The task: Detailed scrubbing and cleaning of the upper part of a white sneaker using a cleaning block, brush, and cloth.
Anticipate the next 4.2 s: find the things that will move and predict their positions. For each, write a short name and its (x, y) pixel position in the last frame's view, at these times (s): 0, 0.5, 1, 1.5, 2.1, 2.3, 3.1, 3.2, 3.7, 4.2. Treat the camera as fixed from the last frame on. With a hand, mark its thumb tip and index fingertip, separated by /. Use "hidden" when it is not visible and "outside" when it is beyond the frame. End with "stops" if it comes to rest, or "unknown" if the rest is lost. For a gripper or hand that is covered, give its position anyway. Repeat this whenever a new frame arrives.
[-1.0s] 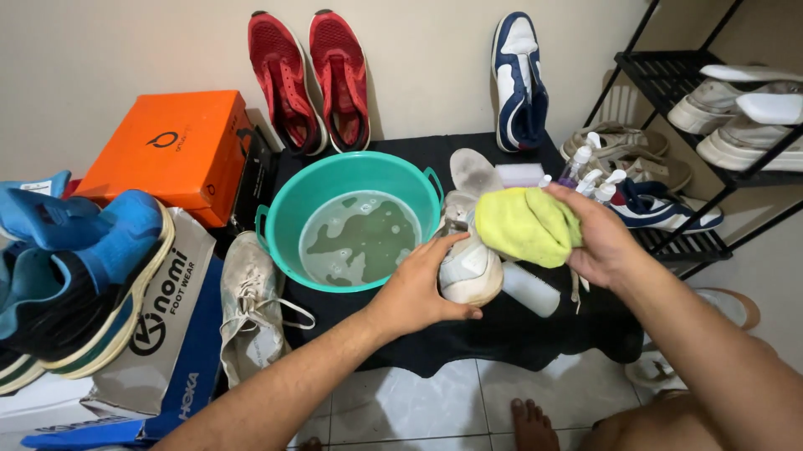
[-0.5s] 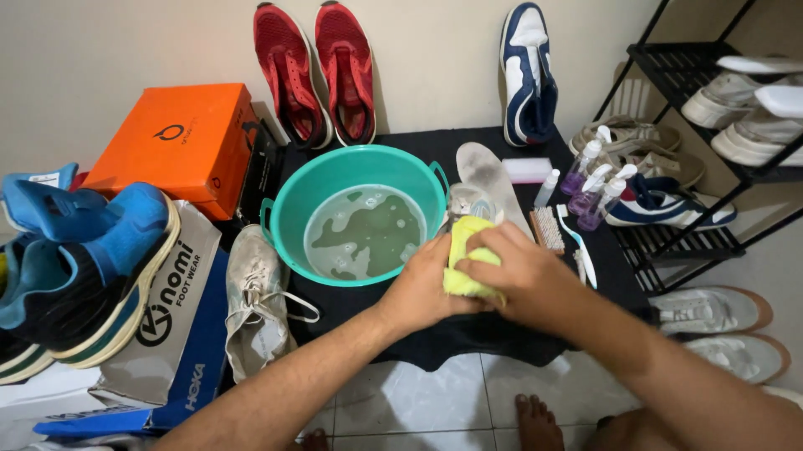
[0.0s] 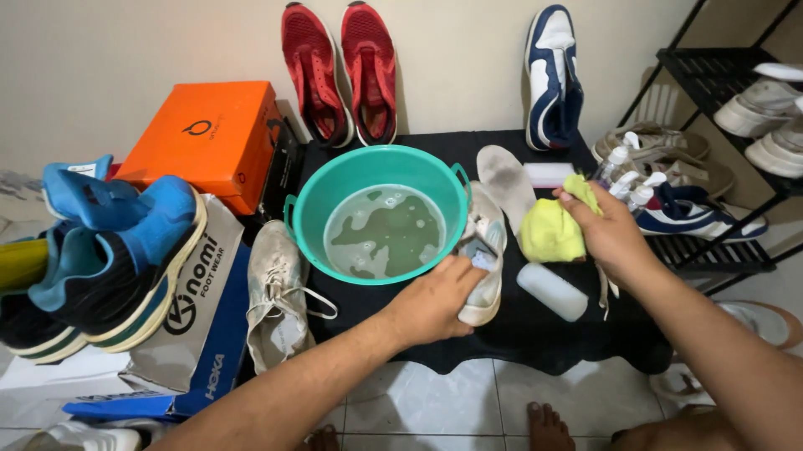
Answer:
white sneaker with pale blue swoosh: (482, 251) (475, 258) (476, 255) (489, 252) (514, 236) (518, 240) (494, 262) (496, 254) (487, 273) (488, 274)
yellow-green cloth: (556, 227) (533, 237) (535, 231) (577, 238) (596, 247) (589, 250) (488, 290) (486, 280) (486, 255) (538, 253)
left hand: (466, 333)/(483, 276) (468, 346)/(466, 294) (473, 304)/(475, 289) (477, 302)/(483, 281) (460, 256)/(471, 240) (467, 261)/(480, 245) (480, 274)/(493, 280) (476, 266)/(491, 269) (471, 263)/(485, 266) (480, 262)/(493, 267)
right hand: (562, 195)/(560, 193) (556, 192)/(532, 206) (532, 248)/(527, 209) (574, 223)/(575, 218) (600, 197)/(584, 210) (581, 187)/(569, 205) (484, 313)/(481, 273) (484, 293)/(481, 261) (484, 271)/(497, 257) (525, 255)/(528, 236)

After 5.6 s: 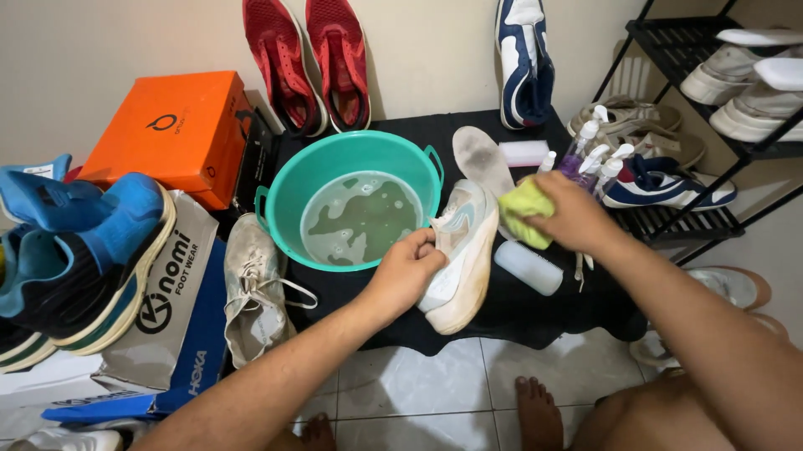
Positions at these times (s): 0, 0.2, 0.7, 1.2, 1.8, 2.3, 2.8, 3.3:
wooden scrub brush: hidden hidden hidden (541, 210) (544, 207) (554, 199) (588, 171) (536, 226)
right hand: (529, 221)/(528, 182) (524, 227)/(527, 185) (521, 287)/(543, 245) (555, 218)/(539, 191) (537, 229)/(552, 204) (548, 217)/(576, 210) (598, 183)/(599, 174) (563, 237)/(555, 225)

